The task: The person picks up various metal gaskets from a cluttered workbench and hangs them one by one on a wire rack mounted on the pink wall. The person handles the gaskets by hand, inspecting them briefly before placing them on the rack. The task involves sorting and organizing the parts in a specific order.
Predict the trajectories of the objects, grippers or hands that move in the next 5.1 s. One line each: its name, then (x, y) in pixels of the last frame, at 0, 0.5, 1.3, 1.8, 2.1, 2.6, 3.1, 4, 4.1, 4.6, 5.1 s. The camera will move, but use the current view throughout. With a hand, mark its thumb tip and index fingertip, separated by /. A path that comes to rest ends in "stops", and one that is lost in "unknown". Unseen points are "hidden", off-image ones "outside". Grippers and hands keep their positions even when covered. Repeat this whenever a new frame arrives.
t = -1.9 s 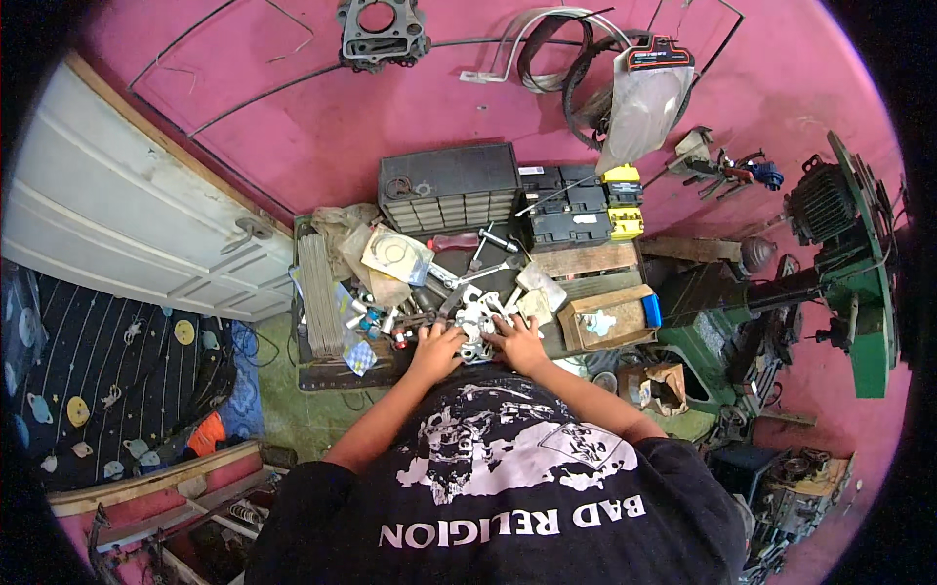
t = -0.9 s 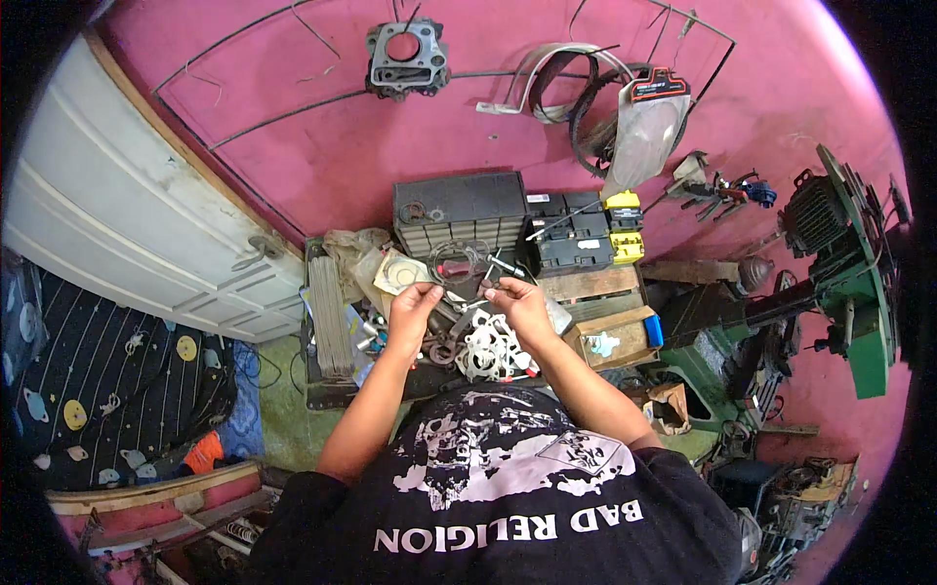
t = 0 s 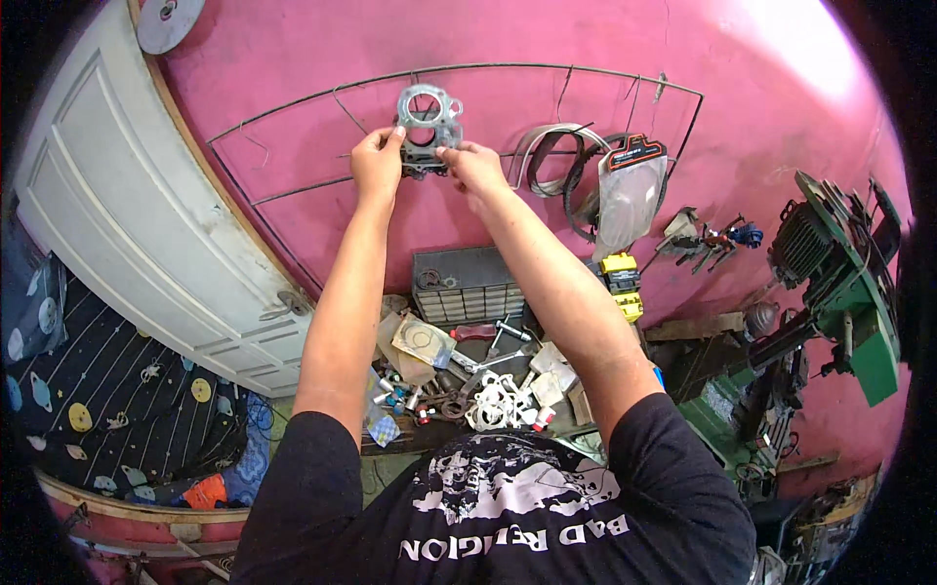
dark metal gasket: (427, 120) (424, 142) (424, 142) (424, 142) (424, 142) hidden hidden hidden hidden hidden hidden
gray metal gasket: hidden (497, 401) (496, 405) (497, 356) (483, 278) (439, 126) (426, 147) stops
blue-gray metal gasket: hidden hidden hidden hidden hidden hidden hidden (499, 403) (499, 405) (494, 386) (470, 283)
left hand: (400, 130)/(402, 133) (423, 248)/(421, 246) (479, 433)/(482, 418) (475, 363)/(471, 359) (458, 310)/(460, 309) (405, 165)/(413, 165) (402, 189)/(410, 191) (485, 438)/(496, 410) (488, 438)/(495, 410) (494, 404)/(490, 390) (449, 315)/(452, 306)
right hand: (438, 153)/(441, 148) (446, 269)/(443, 259) (516, 424)/(506, 412) (528, 353)/(520, 344) (513, 292)/(504, 282) (472, 149)/(464, 138) (456, 171)/(453, 164) (511, 430)/(504, 415) (511, 431)/(503, 414) (510, 399)/(501, 392) (486, 304)/(483, 300)

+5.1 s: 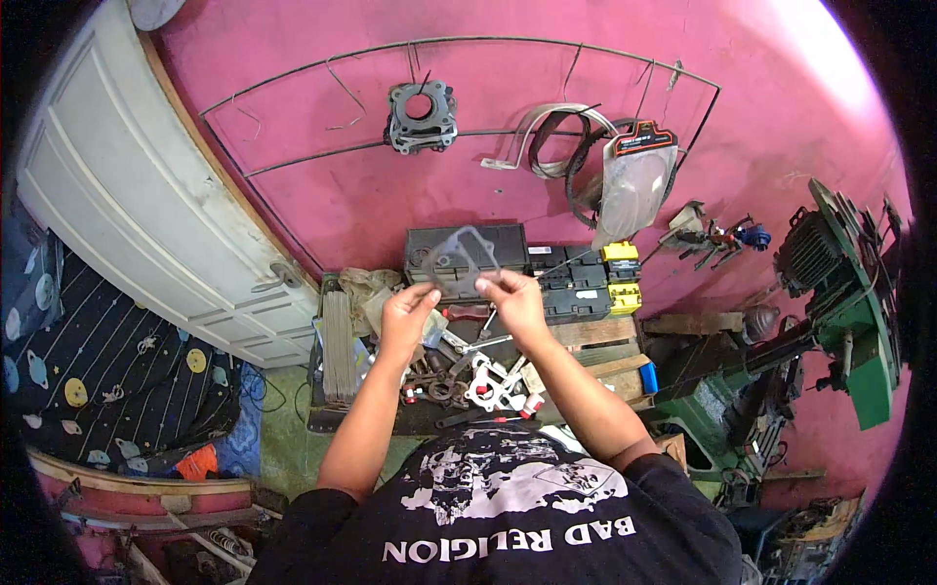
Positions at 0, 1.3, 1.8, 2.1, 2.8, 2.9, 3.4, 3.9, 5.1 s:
blue-gray metal gasket: (460, 263) (422, 112) (422, 115) (422, 115) (422, 115) (422, 115) (422, 115) hidden hidden
shiny silver metal gasket: (492, 385) (492, 385) (492, 385) (486, 380) (469, 261) (458, 239) (420, 80) (418, 118) (418, 118)
left hand: (437, 295)/(441, 285) (402, 132)/(394, 114) (474, 419)/(484, 385) (474, 401)/(480, 387) (449, 289)/(449, 292) (440, 266)/(440, 268) (403, 109)/(406, 117) (425, 187)/(426, 186) (476, 418)/(485, 391)
right hand: (476, 286)/(474, 281) (450, 162)/(446, 166) (498, 414)/(491, 381) (496, 404)/(488, 381) (485, 265)/(481, 269) (479, 249)/(475, 244) (456, 105)/(462, 96) (460, 189)/(480, 165) (505, 408)/(499, 377)

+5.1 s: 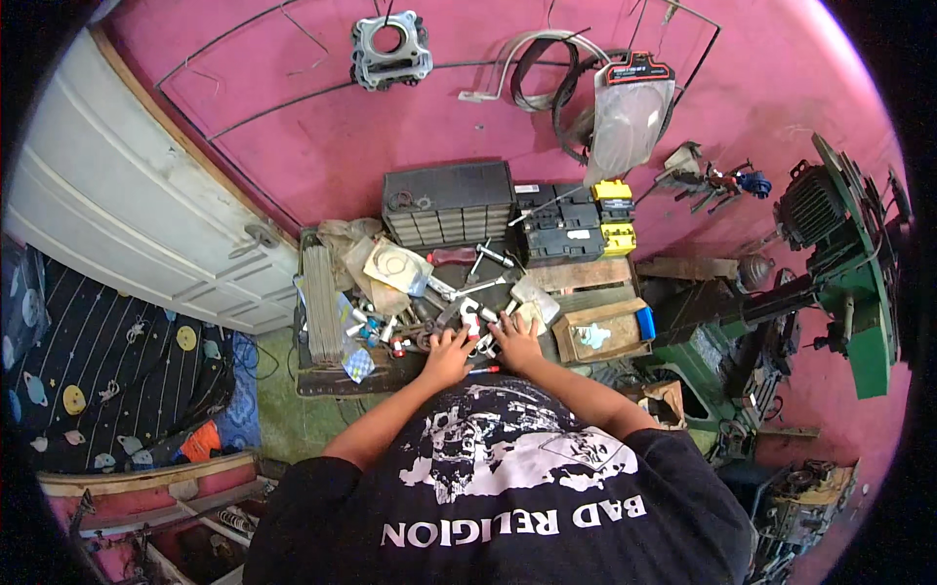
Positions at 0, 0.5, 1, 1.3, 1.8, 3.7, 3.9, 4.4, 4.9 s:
yellowish gasket packet: (397, 266) (397, 266) (397, 266) (397, 266) (397, 266) (423, 276) (430, 280) (455, 298) (455, 298)
brownish plastic sleeve: (376, 287) (376, 287) (376, 287) (376, 287) (376, 287) (456, 300) (446, 309) (477, 333) (492, 324)
left hand: (468, 368)/(476, 339) (458, 371)/(467, 343) (429, 380)/(427, 346) (407, 379)/(402, 346) (365, 380)/(361, 350) (384, 298)/(371, 286) (378, 319)/(367, 303) (351, 353)/(335, 334) (361, 367)/(354, 358)
right hand: (497, 356)/(490, 324) (510, 366)/(494, 332) (522, 359)/(520, 327) (509, 351)/(506, 323) (465, 356)/(460, 339) (445, 308)/(438, 283) (462, 298)/(460, 295) (505, 338)/(510, 336) (537, 332)/(545, 326)

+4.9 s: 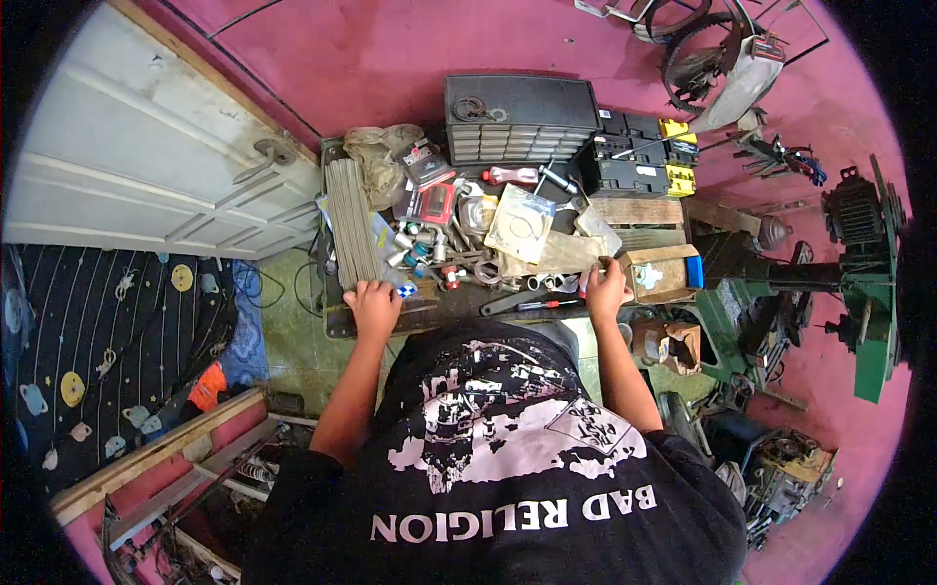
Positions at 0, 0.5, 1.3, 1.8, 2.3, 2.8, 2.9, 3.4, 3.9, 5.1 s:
small metal ring: (498, 114) (498, 114) (485, 105) (497, 145) (509, 293) hidden hidden hidden hidden hidden
thin copper wire: hidden hidden hidden hidden (479, 300) (481, 318) (478, 320) (478, 319) hidden hidden
left hand: (399, 299)/(391, 288) (420, 307)/(407, 290) (398, 253)/(396, 247) (481, 235)/(469, 207) (457, 300)/(449, 302) (463, 323)/(456, 322) (456, 323)/(450, 323) (474, 322)/(475, 320) (399, 321)/(395, 312) (439, 323)/(439, 306)
right hand: (596, 267)/(603, 261) (556, 257)/(570, 232) (484, 100)/(489, 98) (487, 145)/(494, 140) (511, 303)/(514, 295) (503, 320)/(498, 319) (508, 317)/(503, 320) (487, 322)/(482, 321) (472, 312)/(474, 304) (460, 308)/(465, 299)

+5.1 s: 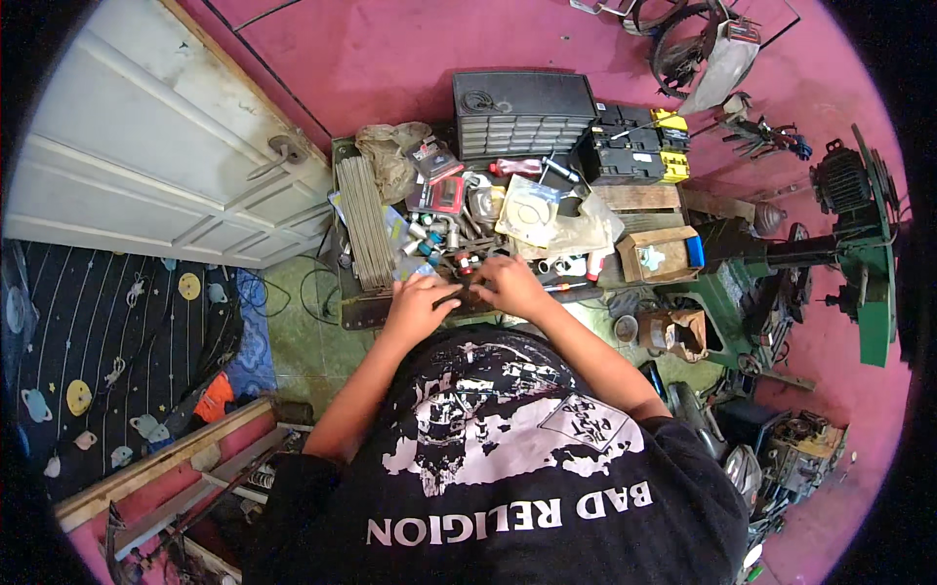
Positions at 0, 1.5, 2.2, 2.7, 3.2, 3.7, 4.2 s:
small black lever bracket: hidden (351, 268) (348, 259) (367, 256) (415, 256) (508, 231) (668, 147)
left hand: (456, 306)/(455, 290) (349, 270)/(339, 266) (350, 267)/(344, 256) (365, 263)/(359, 251) (409, 258)/(407, 244) (510, 231)/(509, 225) (700, 153)/(702, 146)
right hand: (476, 291)/(480, 283) (374, 270)/(369, 257) (348, 255)/(347, 247) (374, 241)/(372, 237) (431, 252)/(423, 246) (525, 236)/(527, 226) (708, 159)/(712, 152)

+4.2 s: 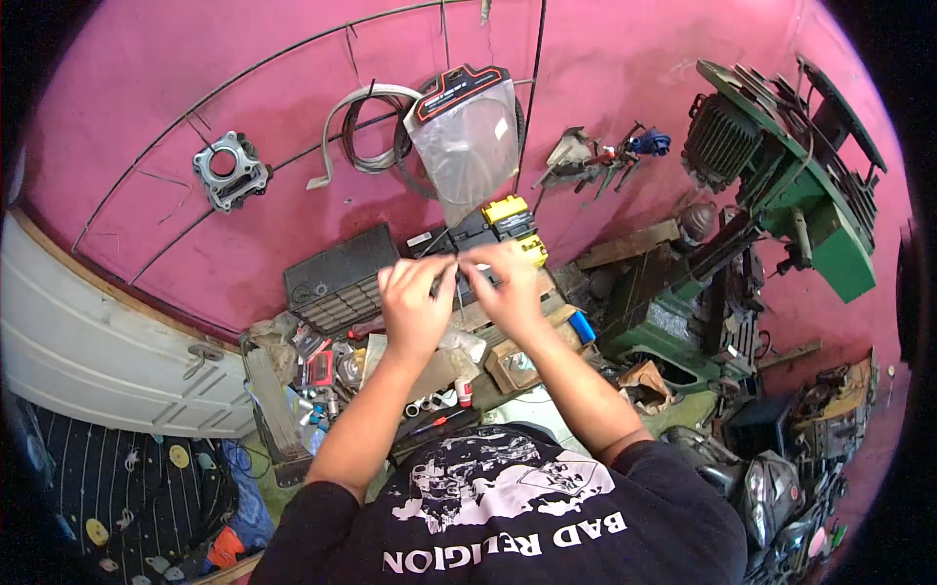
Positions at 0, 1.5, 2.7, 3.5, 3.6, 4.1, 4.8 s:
small black lever bracket: (457, 263) (452, 86) (460, 85) (468, 88) stops
rusty connecting rod: hidden hidden hidden hidden hidden (378, 411) (363, 424)
left hand: (450, 269)/(447, 262) (458, 106)/(448, 100) (440, 119)/(444, 108) (391, 427)/(385, 410) (385, 438)/(378, 418) (368, 450)/(360, 434) (335, 454)/(322, 437)
right hand: (467, 268)/(469, 257) (466, 83)/(458, 71) (474, 79)/(461, 71) (443, 411)/(431, 402) (437, 422)/(424, 412) (415, 426)/(393, 404) (352, 435)/(347, 428)

